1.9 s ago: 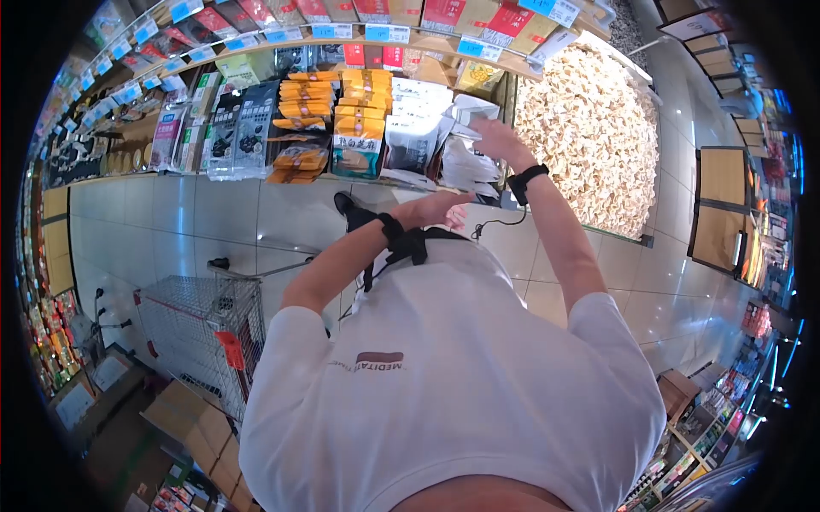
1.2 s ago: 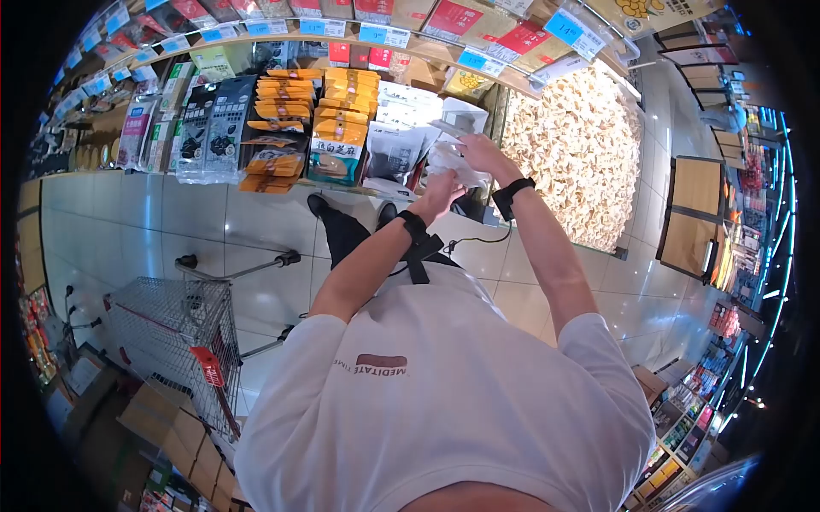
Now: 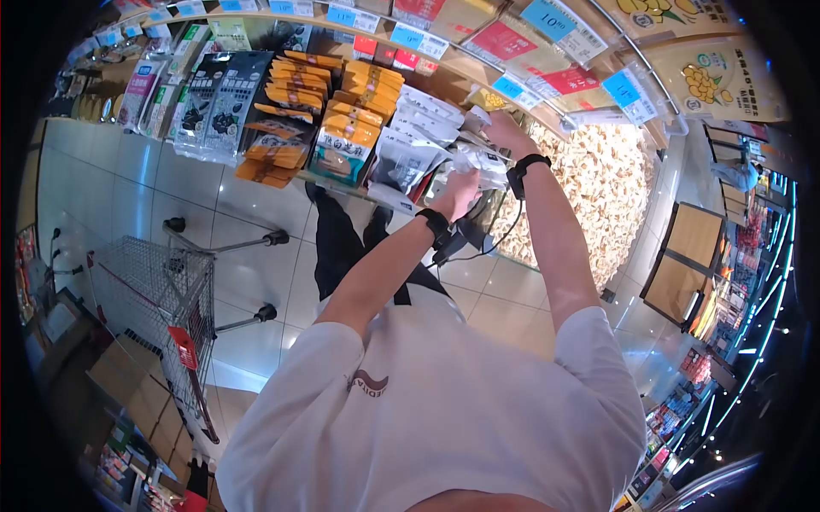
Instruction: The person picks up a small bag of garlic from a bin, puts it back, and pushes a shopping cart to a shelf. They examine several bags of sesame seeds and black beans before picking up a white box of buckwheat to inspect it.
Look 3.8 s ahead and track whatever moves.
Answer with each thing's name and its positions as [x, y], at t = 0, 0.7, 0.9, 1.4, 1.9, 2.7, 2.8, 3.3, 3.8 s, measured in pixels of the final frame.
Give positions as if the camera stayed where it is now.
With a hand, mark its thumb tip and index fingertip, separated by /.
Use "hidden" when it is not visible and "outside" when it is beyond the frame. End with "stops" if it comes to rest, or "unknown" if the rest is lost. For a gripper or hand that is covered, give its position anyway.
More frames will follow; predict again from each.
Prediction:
bunch of white clear-window pouches: [474, 166] [472, 167] [468, 173] [461, 187] [461, 187] [461, 187] [461, 187] [467, 191] [468, 173]
bunch of white food pouches: [401, 165] [401, 165] [401, 165] [401, 165] [401, 165] [401, 165] [401, 165] [401, 165] [393, 185]
left hand: [478, 170]/[477, 171] [492, 175]/[480, 176] [484, 191]/[475, 179] [455, 230]/[445, 226] [446, 237]/[444, 220] [454, 258]/[453, 231] [453, 265]/[457, 241] [371, 211]/[381, 185] [366, 210]/[372, 202]
right hand: [484, 127]/[486, 122] [475, 135]/[486, 112] [478, 146]/[492, 109] [490, 134]/[493, 125] [493, 148]/[498, 138] [491, 166]/[496, 161] [482, 184]/[486, 176] [466, 180]/[466, 166] [416, 166]/[417, 139]

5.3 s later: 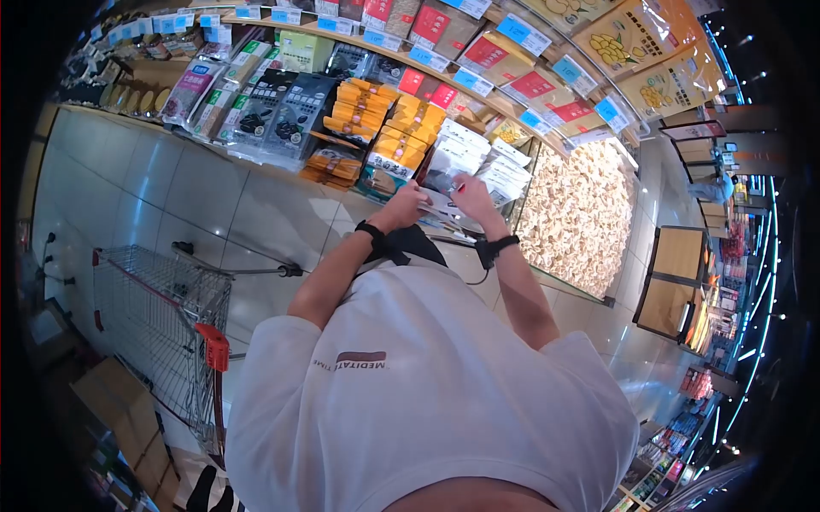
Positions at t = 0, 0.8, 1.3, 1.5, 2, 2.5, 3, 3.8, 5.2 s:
left hand: [424, 217]/[431, 207] [429, 207]/[429, 200] [418, 212]/[428, 210] [419, 214]/[430, 210] [424, 208]/[432, 207] [423, 197]/[432, 184] [425, 198]/[434, 186] [429, 198]/[433, 185] [433, 186]/[439, 173]
right hand: [457, 194]/[455, 179] [446, 200]/[446, 199] [459, 170]/[469, 147] [457, 179]/[459, 173] [460, 175]/[463, 163] [455, 182]/[454, 175] [463, 167]/[466, 150] [460, 168]/[460, 162] [465, 148]/[457, 144]

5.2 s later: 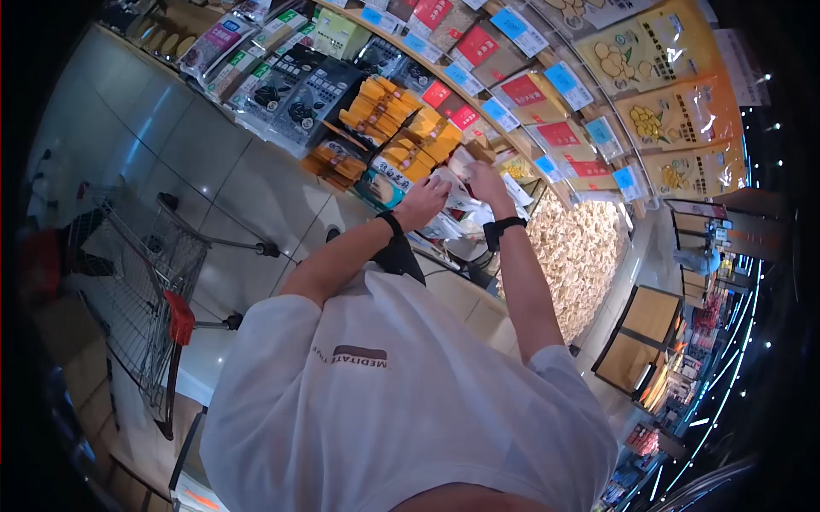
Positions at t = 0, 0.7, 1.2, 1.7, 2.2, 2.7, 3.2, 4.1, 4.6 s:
bunch of white food pouches: [447, 209] [440, 220] [439, 221] [442, 218] [445, 223] [443, 221] [450, 210] [462, 198] [462, 198]
bunch of orange and teal sesame bags: [391, 174] [391, 174] [391, 174] [391, 174] [391, 174] [391, 174] [391, 174] [389, 177] [382, 196]
left hand: [433, 206]/[441, 195] [421, 208]/[427, 203] [420, 208]/[425, 204] [423, 218]/[422, 201] [413, 227]/[431, 206] [423, 222]/[427, 202] [421, 221]/[418, 197] [380, 190]/[384, 189] [388, 186]/[389, 200]
right hand: [473, 175]/[466, 169] [475, 181]/[478, 178] [449, 216]/[458, 201] [444, 227]/[454, 213] [457, 226]/[464, 217] [457, 219]/[453, 219] [461, 216]/[482, 214] [406, 183]/[417, 159] [392, 205]/[391, 202]

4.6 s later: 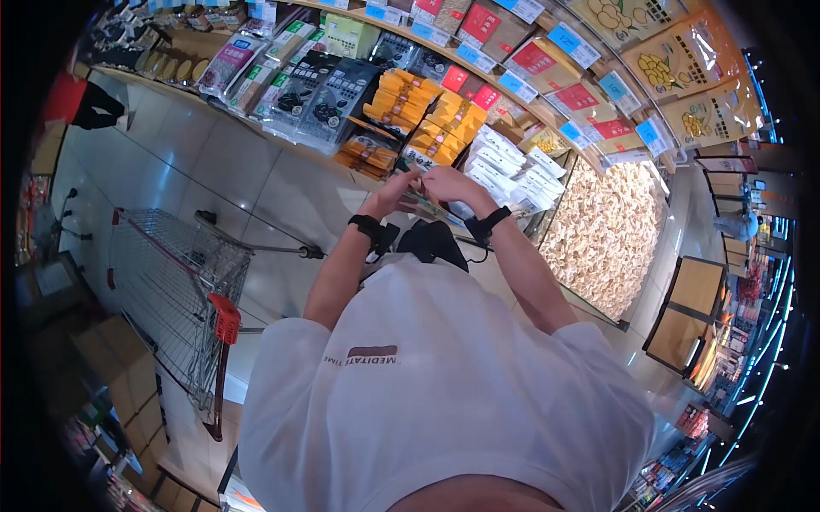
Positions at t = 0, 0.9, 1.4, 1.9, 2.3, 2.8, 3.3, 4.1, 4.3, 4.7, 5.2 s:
left hand: [420, 170]/[423, 184] [410, 182]/[417, 196] [408, 192]/[413, 199] [413, 181]/[420, 198] [419, 181]/[425, 199] [416, 186]/[420, 197] [418, 187]/[422, 198] [419, 171]/[426, 190] [415, 176]/[423, 190] stops
right hand: [426, 189]/[425, 186] [426, 191]/[426, 189] [447, 162]/[445, 147] [443, 170]/[442, 171] [436, 193]/[435, 195] [438, 147]/[444, 126] [451, 152]/[450, 144] [433, 176]/[432, 174] [444, 148]/[448, 136] stops

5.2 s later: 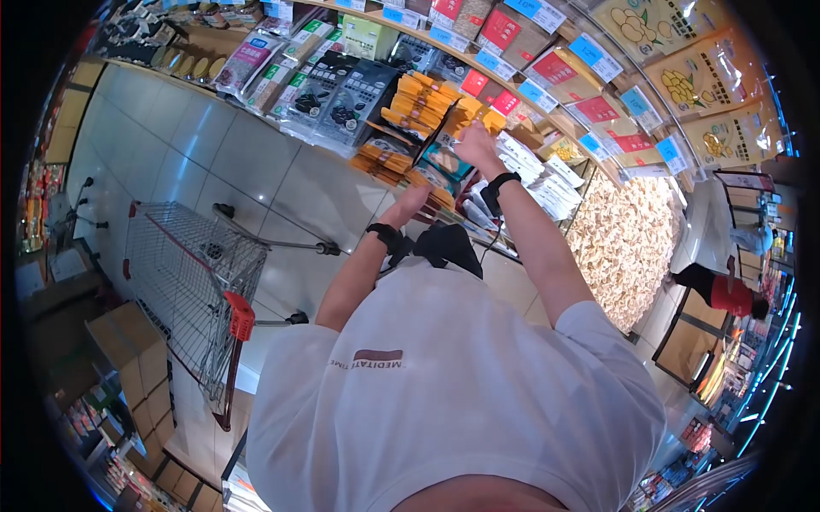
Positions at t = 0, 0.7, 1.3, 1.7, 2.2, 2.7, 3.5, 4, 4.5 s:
bunch of orange and teal sesame bags: [432, 187] [437, 189] [438, 179] [437, 181] [439, 177] [438, 179] [447, 181] stops
left hand: [432, 185]/[438, 197] [438, 177]/[443, 196] [438, 177]/[441, 190] [439, 177]/[441, 190] [443, 173]/[425, 178] [441, 183]/[442, 178] [434, 181]/[449, 162] [438, 177]/[450, 165] [438, 179]/[446, 168]
right hand: [460, 149]/[465, 137] [449, 186]/[445, 188] [466, 149]/[473, 132] [456, 164]/[453, 164] [444, 156]/[446, 163] [434, 146]/[425, 157] [438, 162]/[442, 168] [469, 133]/[478, 117] [460, 140]/[478, 118]

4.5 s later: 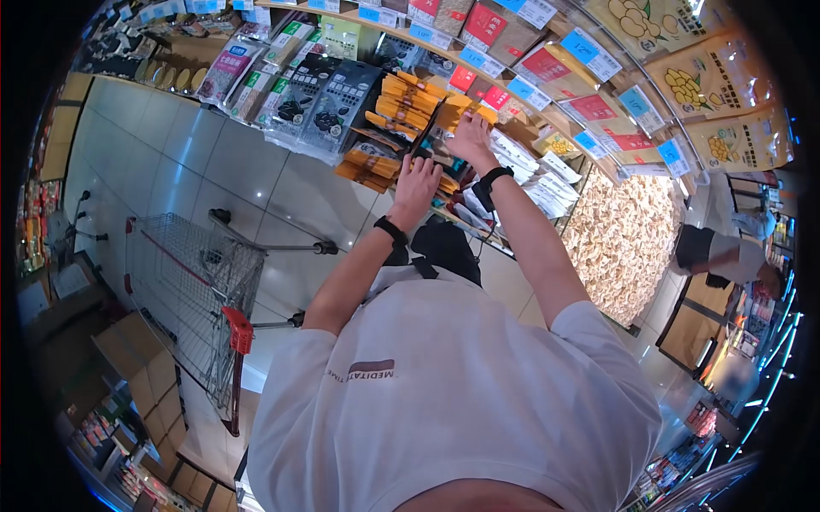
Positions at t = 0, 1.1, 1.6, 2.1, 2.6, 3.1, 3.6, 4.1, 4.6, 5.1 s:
left hand: [427, 183]/[434, 172] [432, 181]/[440, 164] [430, 184]/[438, 166] [430, 186]/[437, 168] [431, 185]/[438, 165] [433, 172]/[444, 150] stops
right hand: [449, 140]/[467, 116] [445, 149]/[443, 152] [456, 134]/[463, 117] [456, 135]/[466, 116] [453, 147]/[449, 142] [456, 166]/[452, 162] [464, 133]/[471, 114] [460, 144]/[460, 131] [461, 156]/[458, 157] [468, 128]/[471, 116]

